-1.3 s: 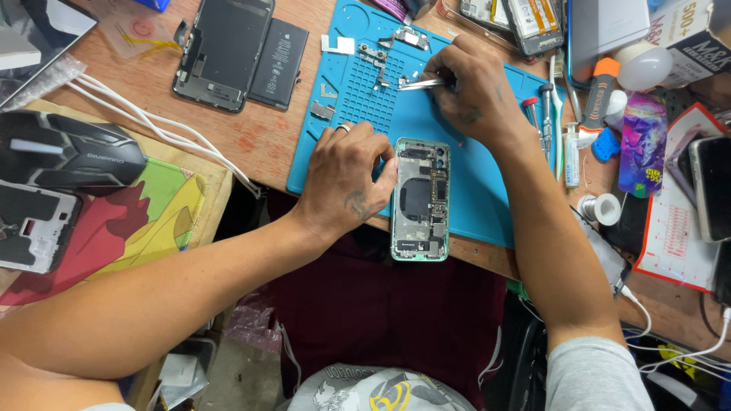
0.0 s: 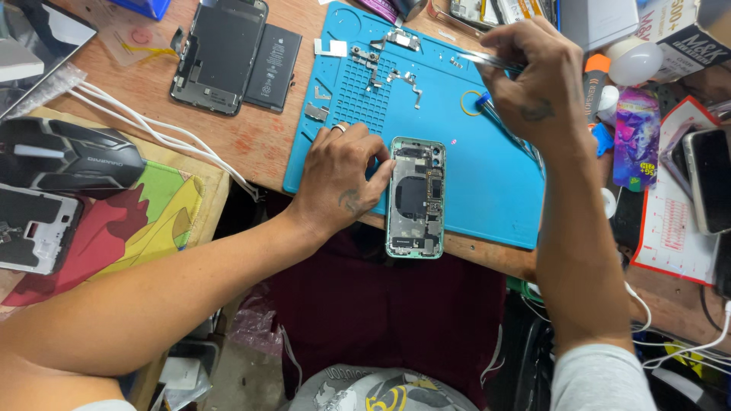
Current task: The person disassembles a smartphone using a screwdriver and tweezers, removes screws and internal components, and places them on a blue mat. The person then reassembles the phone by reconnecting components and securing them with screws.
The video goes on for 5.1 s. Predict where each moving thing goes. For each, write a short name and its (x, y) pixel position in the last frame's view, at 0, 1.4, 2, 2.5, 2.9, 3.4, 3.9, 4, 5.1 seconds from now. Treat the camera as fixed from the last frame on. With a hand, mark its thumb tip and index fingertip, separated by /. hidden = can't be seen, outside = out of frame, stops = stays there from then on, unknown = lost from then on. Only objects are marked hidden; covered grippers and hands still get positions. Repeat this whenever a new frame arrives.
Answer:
metal tweezers: (496, 63) (484, 131) (492, 154) (492, 154) (490, 145) (463, 165) (457, 168) stops
left hand: (394, 164)/(378, 169) (396, 251)/(395, 138) (397, 248)/(397, 141) (400, 239)/(399, 139) (401, 240)/(398, 137) (401, 243)/(396, 139) stops
right hand: (493, 68)/(489, 50) (479, 148)/(497, 135) (489, 136)/(506, 131) (487, 144)/(500, 133) (482, 148)/(488, 139) (476, 169)/(458, 166) (468, 170)/(454, 166) (467, 173)/(453, 168) (482, 171)/(454, 169)

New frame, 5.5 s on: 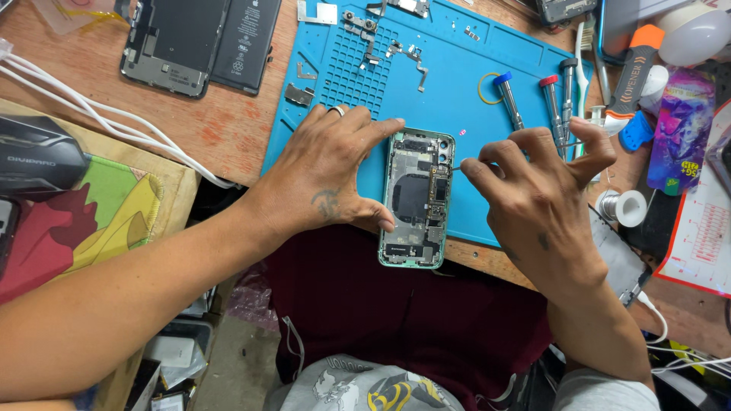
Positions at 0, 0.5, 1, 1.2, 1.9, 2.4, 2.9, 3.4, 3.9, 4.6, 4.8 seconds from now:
metal tweezers: (463, 168) (462, 170) (461, 170) (460, 169) (462, 170) (463, 170) (452, 172) (461, 168) (478, 164) (524, 163) (530, 161)
right hand: (503, 170)/(467, 167) (505, 186)/(468, 172) (504, 180)/(466, 170) (505, 180)/(468, 171) (501, 176)/(467, 165) (507, 182)/(469, 170) (497, 172)/(468, 167) (493, 165)/(471, 162) (501, 162)/(487, 158) (526, 168)/(528, 143) (529, 167)/(536, 143)

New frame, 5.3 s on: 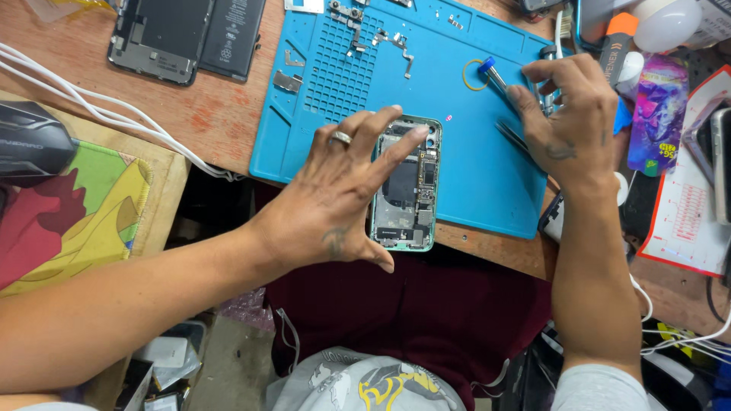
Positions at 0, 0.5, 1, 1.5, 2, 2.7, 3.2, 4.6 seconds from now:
left hand: (385, 276)/(423, 132) (391, 267)/(412, 144) (394, 265)/(411, 166) (390, 266)/(408, 168) (391, 268)/(410, 167) (392, 269)/(410, 168) (392, 268)/(413, 169) (396, 251)/(427, 204)
right hand: (518, 87)/(531, 75) (498, 103)/(502, 86) (499, 180)/(497, 192) (483, 181)/(484, 196) (487, 180)/(486, 189) (484, 157)/(479, 167) (469, 169)/(459, 174) (463, 226)/(439, 199)

